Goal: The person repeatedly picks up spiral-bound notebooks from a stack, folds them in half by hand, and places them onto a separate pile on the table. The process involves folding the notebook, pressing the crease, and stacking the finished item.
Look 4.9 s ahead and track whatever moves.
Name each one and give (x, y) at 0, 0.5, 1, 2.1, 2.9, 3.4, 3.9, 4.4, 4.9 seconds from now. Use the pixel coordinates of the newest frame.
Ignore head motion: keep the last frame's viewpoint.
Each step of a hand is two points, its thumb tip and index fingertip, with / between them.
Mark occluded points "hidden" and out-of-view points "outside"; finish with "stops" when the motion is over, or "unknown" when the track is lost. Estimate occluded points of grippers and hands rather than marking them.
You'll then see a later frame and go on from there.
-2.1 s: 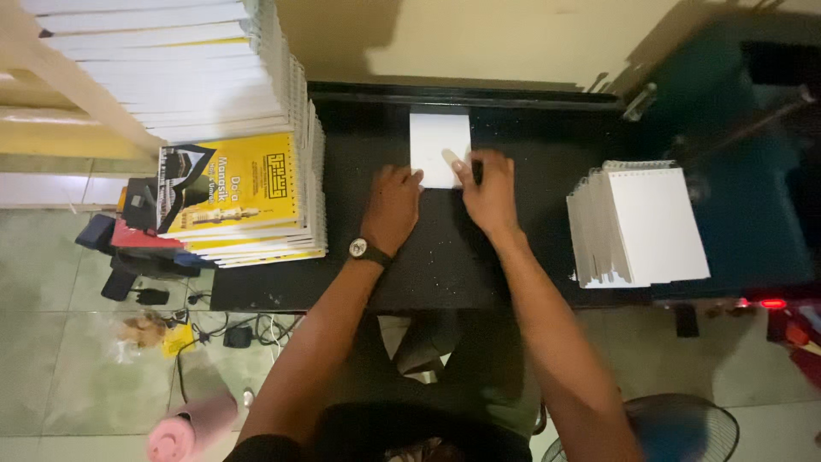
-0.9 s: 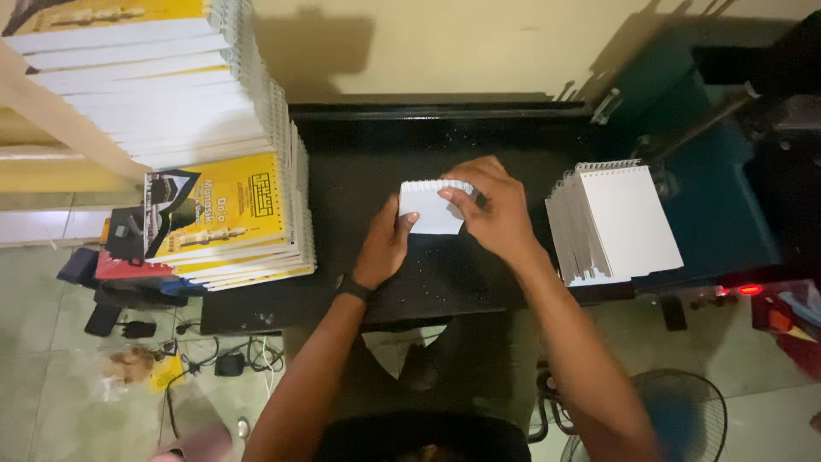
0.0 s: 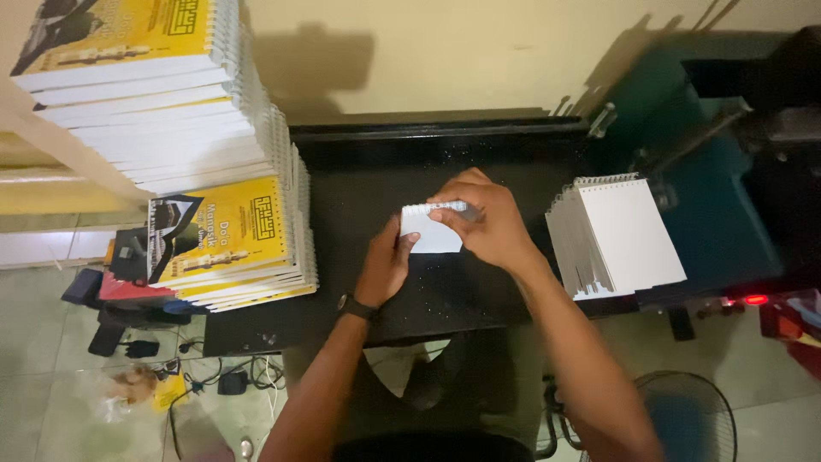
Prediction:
spiral notebook with yellow cover: (431, 227) (428, 230) (421, 231) (414, 226) (411, 233) (406, 231) (432, 219) (402, 264) (395, 307)
left hand: (418, 223)/(420, 226) (416, 231)/(417, 231) (414, 231)/(416, 227) (392, 218)/(385, 211) (385, 220)/(383, 222) (380, 219)/(378, 222) (432, 256)/(345, 196) (416, 289)/(419, 232) (404, 330)/(419, 292)
right hand: (430, 215)/(432, 207) (422, 220)/(424, 210) (413, 218)/(414, 210) (452, 194)/(450, 195) (444, 222)/(454, 212) (450, 234)/(459, 229) (450, 222)/(460, 218) (422, 348)/(427, 282) (506, 308)/(502, 308)

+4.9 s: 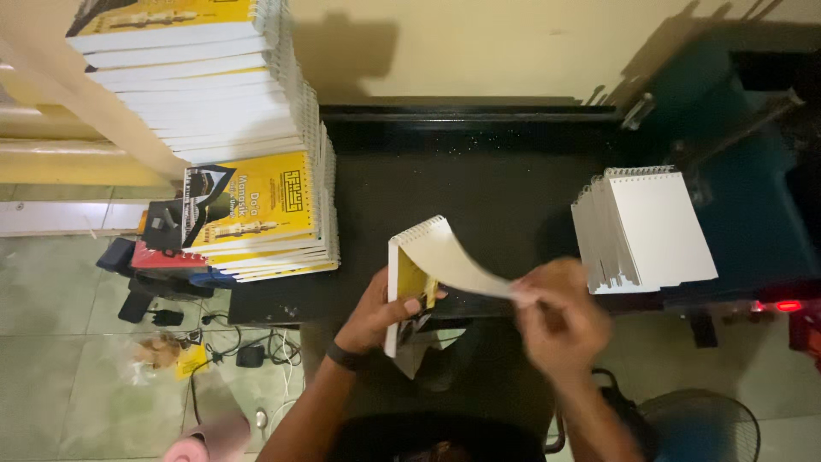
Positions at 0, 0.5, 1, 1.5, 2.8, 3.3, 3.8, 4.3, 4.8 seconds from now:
spiral notebook with yellow cover: (414, 282) (451, 358) (467, 288) (453, 236) (243, 199) stops
spiral notebook with yellow cover: (662, 228) (662, 228) (662, 228) (662, 228) (662, 228) (662, 228) (662, 228) (661, 233) (480, 302)
left hand: (422, 305)/(438, 271) (419, 405)/(492, 354) (443, 320)/(440, 297) (433, 244)/(437, 226) (214, 227)/(147, 181) (246, 239)/(166, 190) (252, 240)/(165, 191) (322, 327)/(296, 320) (459, 281)/(464, 271)
right hand: (524, 289)/(521, 289) (441, 234)/(430, 221) (491, 288)/(489, 262) (464, 247)/(474, 214) (306, 240)/(318, 177) (305, 237)/(316, 182) (319, 257)/(336, 190) (623, 314)/(639, 260) (486, 370)/(472, 338)

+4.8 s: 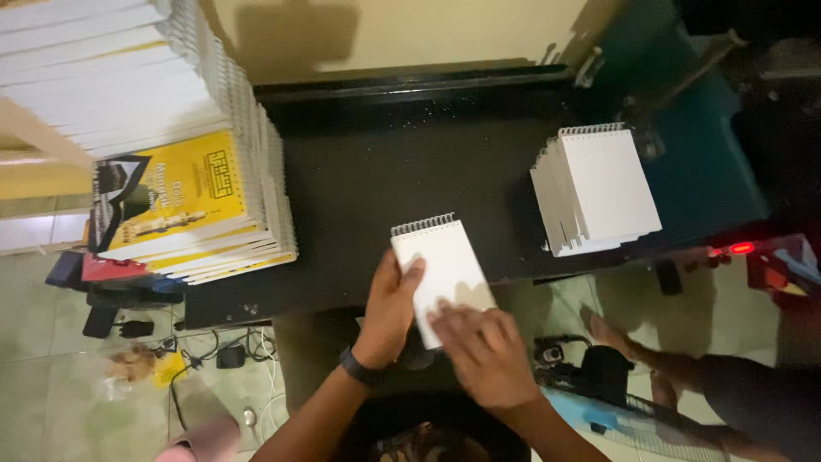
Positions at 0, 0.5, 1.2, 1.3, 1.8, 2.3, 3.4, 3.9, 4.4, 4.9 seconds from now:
spiral notebook with yellow cover: (444, 280) (422, 329) (434, 251) (444, 245) (422, 270) (417, 229) (400, 147) (398, 137) stops
left hand: (420, 261)/(426, 249) (409, 320)/(416, 300) (463, 286)/(436, 249) (457, 269)/(442, 244) (417, 281)/(412, 248) (413, 282)/(371, 262) (384, 191)/(383, 175) (383, 173)/(382, 160) stops
right hand: (454, 346)/(438, 316) (431, 281)/(427, 292) (435, 255)/(445, 236) (440, 248)/(455, 236) (431, 255)/(421, 239) (406, 190)/(401, 174) (420, 188)/(419, 163) (412, 173)/(416, 148) stops

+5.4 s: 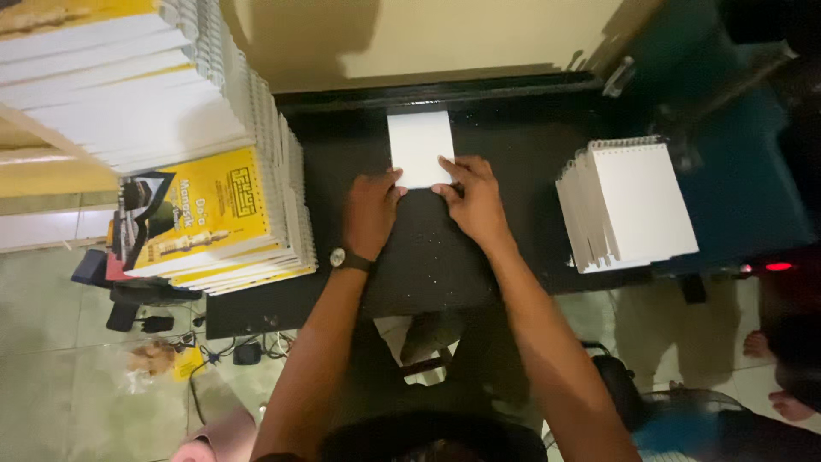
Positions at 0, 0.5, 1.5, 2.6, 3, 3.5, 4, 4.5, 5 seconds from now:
spiral notebook with yellow cover: (421, 149) (422, 149) (431, 203) (415, 216) (414, 216) (422, 215) stops
left hand: (404, 188)/(402, 171) (405, 186)/(402, 173) (413, 219)/(405, 208) (412, 212)/(412, 203) (416, 216)/(411, 203) (415, 215)/(411, 207) (417, 213)/(411, 197) (415, 212)/(410, 195) (415, 217)/(412, 204)
right hand: (433, 187)/(440, 162) (436, 177)/(449, 153) (449, 220)/(460, 184) (406, 212)/(405, 205) (407, 213)/(408, 202) (418, 209)/(419, 199) (431, 209)/(439, 195) (441, 214)/(451, 196) (433, 208)/(441, 197)

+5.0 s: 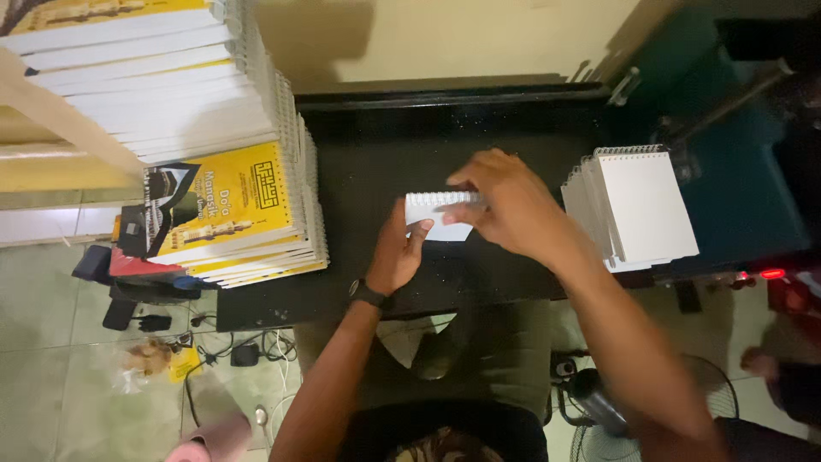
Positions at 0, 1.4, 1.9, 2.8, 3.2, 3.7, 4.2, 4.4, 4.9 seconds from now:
spiral notebook with yellow cover: (440, 216) (413, 282) (441, 355) (460, 252) (431, 229) (376, 282) (212, 195) stops
left hand: (427, 218)/(422, 206) (407, 278)/(433, 249) (402, 384)/(473, 356) (437, 279)/(410, 218) (411, 246)/(406, 229) (347, 287)/(331, 254) (131, 203)/(106, 179) (157, 215)/(125, 179) (167, 225)/(125, 187)
right hand: (448, 207)/(456, 197) (462, 329)/(446, 308) (488, 214)/(498, 200) (473, 251)/(468, 233) (443, 255)/(451, 228) (428, 270)/(425, 243) (283, 196)/(298, 168) (289, 200)/(287, 177) (309, 208)/(308, 161)

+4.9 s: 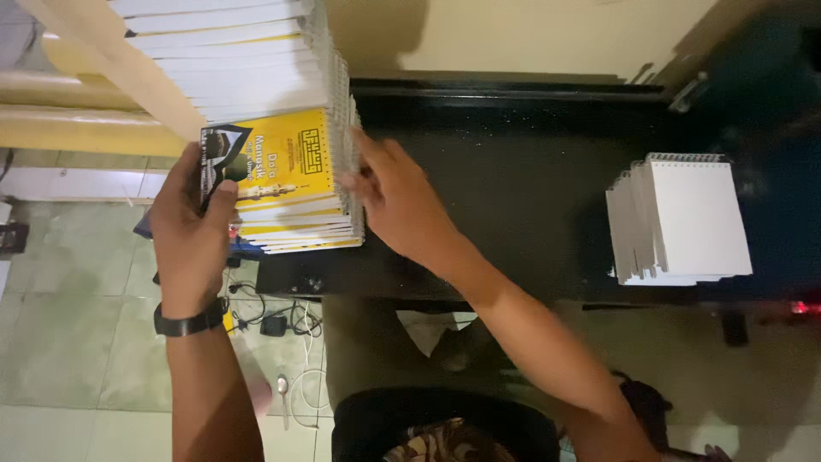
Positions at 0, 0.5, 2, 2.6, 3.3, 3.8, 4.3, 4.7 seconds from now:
white spiral notebook: (700, 217) (690, 225) (477, 298) (475, 295) (485, 268) (477, 230) (479, 181) (476, 144)
left hand: (226, 181)/(194, 144) (245, 224)/(186, 206) (463, 298)/(464, 287) (465, 295)/(448, 269) (471, 273)/(466, 249) (463, 250)/(446, 214) (461, 222)/(457, 196) (465, 181)/(456, 158)
right hand: (352, 180)/(356, 136) (648, 287)/(679, 231) (481, 287)/(477, 266) (486, 289)/(482, 268) (523, 236)/(532, 227) (497, 234)/(514, 219) (483, 228)/(492, 195) (487, 184)/(490, 159)

